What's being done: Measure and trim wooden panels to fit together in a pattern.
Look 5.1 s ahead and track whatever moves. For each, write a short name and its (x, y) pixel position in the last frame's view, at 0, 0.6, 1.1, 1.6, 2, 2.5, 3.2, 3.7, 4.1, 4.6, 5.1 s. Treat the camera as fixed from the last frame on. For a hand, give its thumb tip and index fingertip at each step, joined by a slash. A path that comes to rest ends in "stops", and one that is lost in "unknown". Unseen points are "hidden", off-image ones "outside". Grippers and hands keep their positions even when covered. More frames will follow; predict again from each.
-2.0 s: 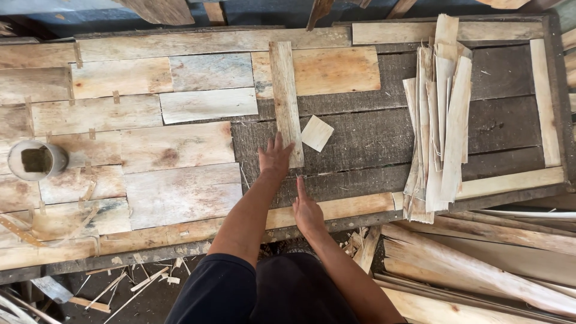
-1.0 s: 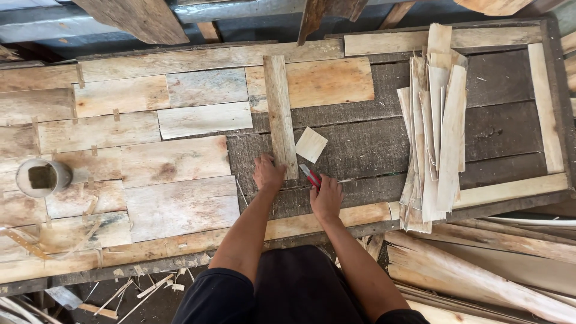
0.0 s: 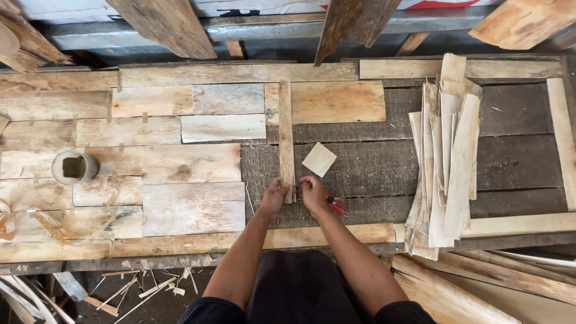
red utility knife: (334, 205) (334, 205) (334, 205) (316, 189) (326, 193) (311, 189) (250, 184) (224, 174) (252, 147) (265, 143) (257, 144)
narrow pale veneer strip: (287, 142) (305, 151) (282, 147) (270, 182) (269, 184) (265, 182) (214, 170) (205, 168) (203, 168) (205, 162) (205, 162)
narrow tan veneer strip: (284, 142) (281, 152) (297, 156) stops
left hand: (288, 184)/(289, 178) (284, 191)/(287, 189) (282, 183)/(279, 186) (274, 184)/(277, 187) (272, 185)/(277, 188) (268, 183)/(275, 186) (237, 179)/(245, 181) (221, 173)/(223, 182) (213, 162)/(206, 149) stops
right hand: (303, 181)/(299, 180) (291, 174)/(301, 169) (299, 181)/(309, 162) (318, 194)/(321, 179) (327, 201)/(331, 189) (313, 190)/(315, 181) (254, 184)/(253, 172) (228, 180)/(231, 167) (252, 150)/(255, 142) (266, 145)/(274, 135) (260, 146)/(266, 137)

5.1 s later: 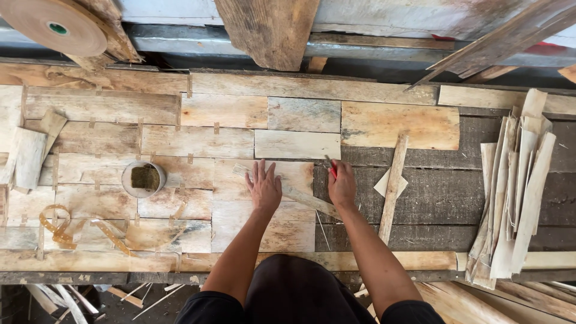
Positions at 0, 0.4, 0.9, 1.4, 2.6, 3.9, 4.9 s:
red utility knife: (331, 167) (296, 193) (299, 169) (304, 188) (316, 160) (315, 153) (313, 152)
narrow pale veneer strip: (292, 193) (292, 193) (292, 193) (292, 193) (320, 159) (318, 154) (316, 156)
left hand: (278, 177)/(273, 163) (269, 184)/(272, 170) (273, 185)/(275, 171) (274, 171)/(280, 154) (263, 150)/(277, 152) (268, 148)/(276, 148) (279, 162)/(277, 153)
right hand: (330, 168)/(336, 158) (293, 203)/(297, 186) (296, 171)/(297, 161) (301, 191)/(307, 187) (319, 168)/(320, 154) (317, 161)/(319, 149) (317, 161)/(318, 150)

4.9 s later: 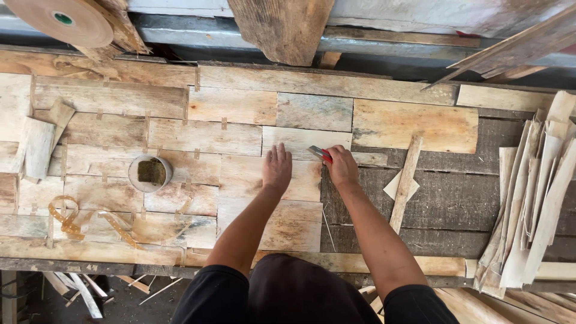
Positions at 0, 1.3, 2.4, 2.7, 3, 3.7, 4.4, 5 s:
red utility knife: (321, 154) (323, 157) (325, 149) (306, 145) (288, 144) (278, 145) stops
right hand: (325, 163)/(327, 152) (330, 161)/(326, 152) (322, 154)/(328, 155) (306, 152)/(307, 156) (296, 151)/(290, 138) (287, 148)/(278, 138) (285, 150)/(277, 141) (283, 149)/(277, 143)

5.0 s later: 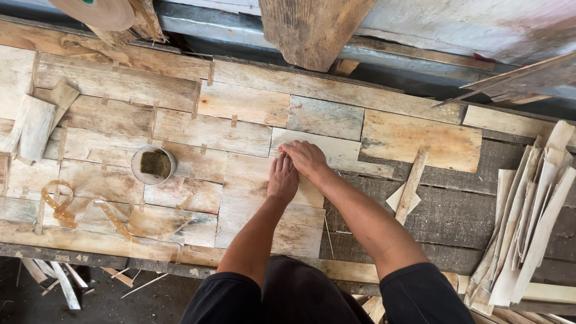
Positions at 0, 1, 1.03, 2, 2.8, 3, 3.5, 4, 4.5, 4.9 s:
red utility knife: (282, 149) (287, 149) (287, 149) (292, 151) (298, 151) stops
right hand: (291, 153)/(284, 148) (299, 154)/(291, 148) (299, 154)/(292, 148) (305, 155)/(296, 148) (313, 155)/(302, 147) (315, 156)/(303, 148) (319, 157)/(305, 147) (307, 151)/(304, 151) stops

